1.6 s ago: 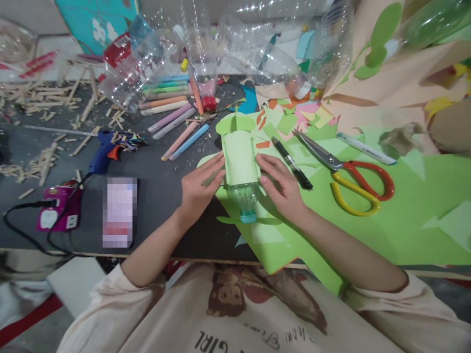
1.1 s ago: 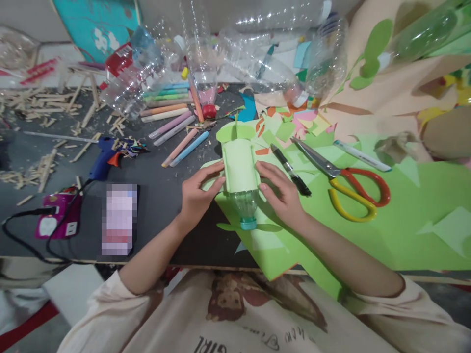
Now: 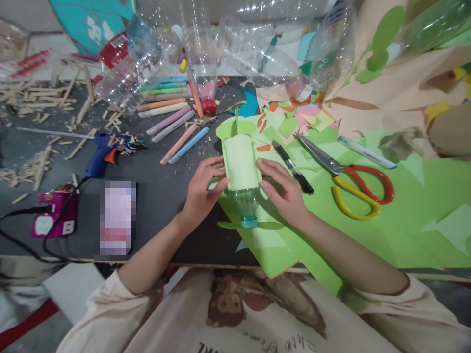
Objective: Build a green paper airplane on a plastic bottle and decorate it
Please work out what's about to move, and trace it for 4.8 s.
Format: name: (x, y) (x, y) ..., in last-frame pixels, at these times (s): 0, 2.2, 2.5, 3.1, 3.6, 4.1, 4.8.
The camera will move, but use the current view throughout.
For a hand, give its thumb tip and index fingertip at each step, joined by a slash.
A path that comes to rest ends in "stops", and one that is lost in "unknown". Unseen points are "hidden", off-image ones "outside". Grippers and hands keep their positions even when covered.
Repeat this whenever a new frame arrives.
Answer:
green paper and plastic bottle airplane: (241, 169) (237, 158) (241, 148) (232, 146) (233, 166) (244, 157) (236, 128)
green paper strip: hidden hidden (273, 128) (237, 150) (254, 165) (257, 182) (249, 184)
left hand: (228, 180)/(226, 179) (224, 169)/(178, 129) (232, 156)/(184, 109) (225, 157)/(187, 116) (227, 192)/(211, 179) (250, 203)/(257, 198) (257, 186)/(247, 186)

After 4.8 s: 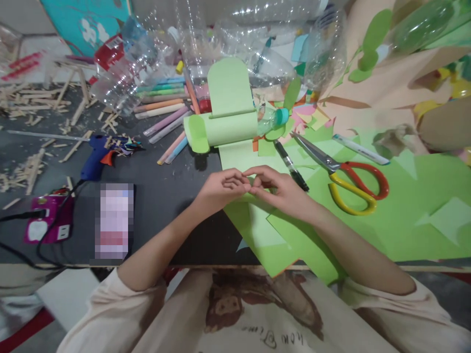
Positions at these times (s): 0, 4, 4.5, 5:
left hand: (256, 185)/(247, 185) (237, 174)/(229, 167) stops

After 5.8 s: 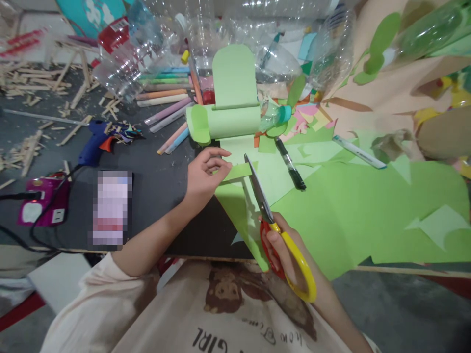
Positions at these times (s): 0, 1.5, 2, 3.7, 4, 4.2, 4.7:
green paper and plastic bottle airplane: (237, 121) (237, 121) (237, 121) (248, 137) stops
left hand: (232, 165)/(227, 158) (235, 174)/(239, 163) (235, 171)/(234, 163) (200, 159)/(194, 121) (221, 155)/(202, 127) (217, 159)/(202, 127) (217, 151)/(202, 124)

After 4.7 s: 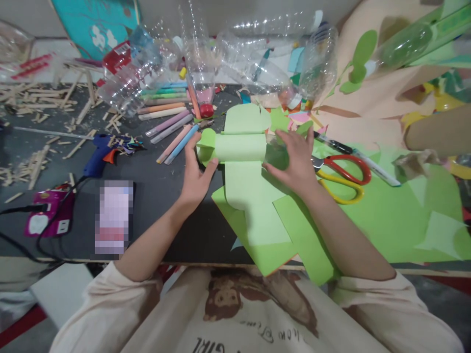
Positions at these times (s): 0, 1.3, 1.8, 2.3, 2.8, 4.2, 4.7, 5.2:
blue hot glue gun: (101, 152) (96, 141) (162, 153) (204, 147) (205, 148) (179, 147) (178, 149) (86, 140)
left hand: (215, 160)/(200, 135) (115, 154)/(94, 151) (187, 172)/(162, 160) (208, 167)/(197, 149) (209, 169)/(197, 154) (180, 172)/(168, 158) (181, 172)/(165, 160) (118, 163)/(88, 137)

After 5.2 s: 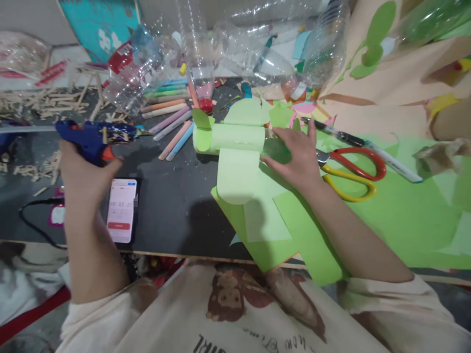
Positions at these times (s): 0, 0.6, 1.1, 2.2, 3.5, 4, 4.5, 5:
blue hot glue gun: (92, 139) (98, 146) (102, 152) stops
left hand: (121, 160)/(94, 136) (136, 133)/(137, 118) (204, 152)/(216, 146) (215, 161)/(225, 147) (221, 163)/(228, 152) (225, 163)/(232, 149) stops
right hand: (257, 157)/(263, 134) (259, 157)/(265, 133) (261, 159)/(263, 133) (246, 143)/(246, 151) (241, 142)/(247, 135) (235, 144)/(241, 133) (239, 145)/(242, 132) (250, 145)/(245, 134)

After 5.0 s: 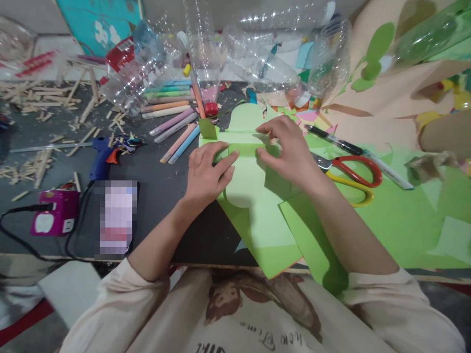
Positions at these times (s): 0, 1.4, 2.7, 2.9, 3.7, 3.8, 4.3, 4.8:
left hand: (229, 167)/(238, 154) (234, 179)/(241, 156) (229, 174)/(230, 157) (238, 178)/(241, 156) (235, 173)/(238, 156) (237, 174)/(240, 156) (231, 168)/(235, 158) (234, 173)/(238, 153)
right hand: (257, 150)/(253, 139) (247, 152)/(255, 142) (263, 153)/(263, 143) (254, 153)/(262, 146) (252, 151)/(262, 144) (248, 152)/(260, 144) (260, 151)/(263, 143) (246, 154)/(256, 139)

